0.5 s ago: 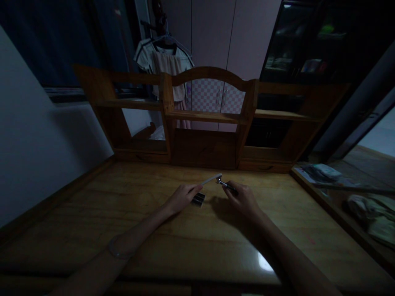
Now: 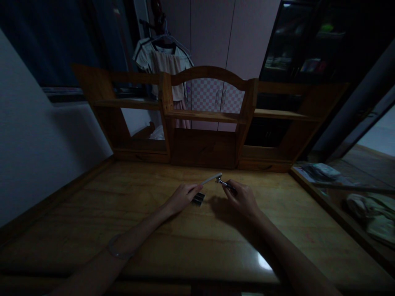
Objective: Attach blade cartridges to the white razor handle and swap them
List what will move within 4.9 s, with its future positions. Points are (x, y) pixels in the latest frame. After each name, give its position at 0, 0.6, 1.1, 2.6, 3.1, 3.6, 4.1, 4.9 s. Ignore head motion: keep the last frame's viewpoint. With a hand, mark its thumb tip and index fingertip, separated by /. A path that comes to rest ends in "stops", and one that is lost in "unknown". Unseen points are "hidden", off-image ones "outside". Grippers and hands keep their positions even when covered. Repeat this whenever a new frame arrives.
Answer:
white toothbrush: (204, 183) (204, 182) (205, 184) (203, 181) (202, 180) (205, 183) (201, 177) (198, 174)
left hand: (201, 187)/(198, 197) (202, 187)/(200, 196) (203, 187)/(202, 196) (200, 185)/(199, 194) (201, 185)/(199, 193) (201, 187)/(199, 195) (198, 184)/(194, 191) (196, 180)/(194, 188)
right hand: (226, 187)/(225, 190) (226, 187)/(226, 189) (227, 185)/(226, 184) (227, 184)/(226, 186) (226, 185)/(226, 186) (227, 185)/(226, 186) (235, 177)/(227, 188) (230, 179)/(229, 189)

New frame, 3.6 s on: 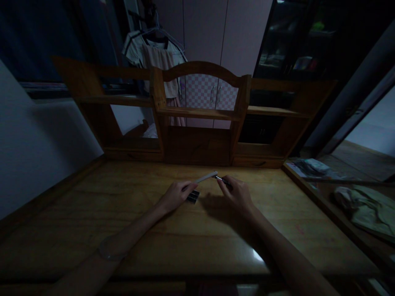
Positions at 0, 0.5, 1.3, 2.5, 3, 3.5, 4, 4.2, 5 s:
white toothbrush: (199, 180) (195, 174) (193, 172) (196, 176) stops
left hand: (195, 184)/(193, 193) (192, 181)/(189, 189) (190, 178)/(188, 186) (194, 181)/(190, 189) (195, 182)/(189, 189) (195, 182)/(190, 191) stops
right hand: (221, 182)/(220, 183) (228, 174)/(221, 185) (224, 175)/(223, 185) (225, 176)/(218, 182) (224, 176)/(219, 182) (224, 176)/(219, 183) (227, 173)/(221, 181) (224, 175)/(220, 183) (227, 173)/(222, 181)

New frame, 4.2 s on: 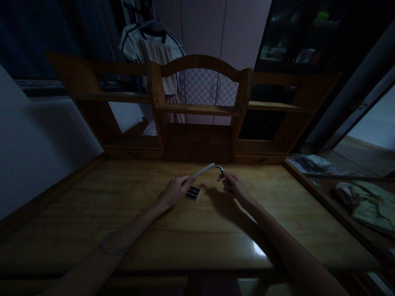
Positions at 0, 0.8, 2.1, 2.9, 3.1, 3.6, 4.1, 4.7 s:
right hand: (225, 172)/(220, 180) (227, 170)/(222, 178) (225, 172)/(230, 186) (224, 172)/(229, 186) (221, 175)/(227, 188) (225, 172)/(231, 186) (224, 173)/(231, 187) (222, 174)/(227, 190)

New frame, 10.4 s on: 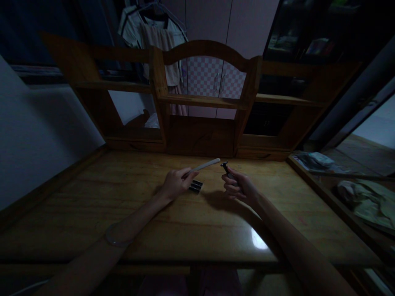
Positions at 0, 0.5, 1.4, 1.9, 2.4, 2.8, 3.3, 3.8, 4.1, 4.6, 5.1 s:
right hand: (228, 168)/(235, 183) (228, 167)/(235, 182) (227, 166)/(232, 181) (232, 164)/(234, 179) (223, 171)/(226, 178) stops

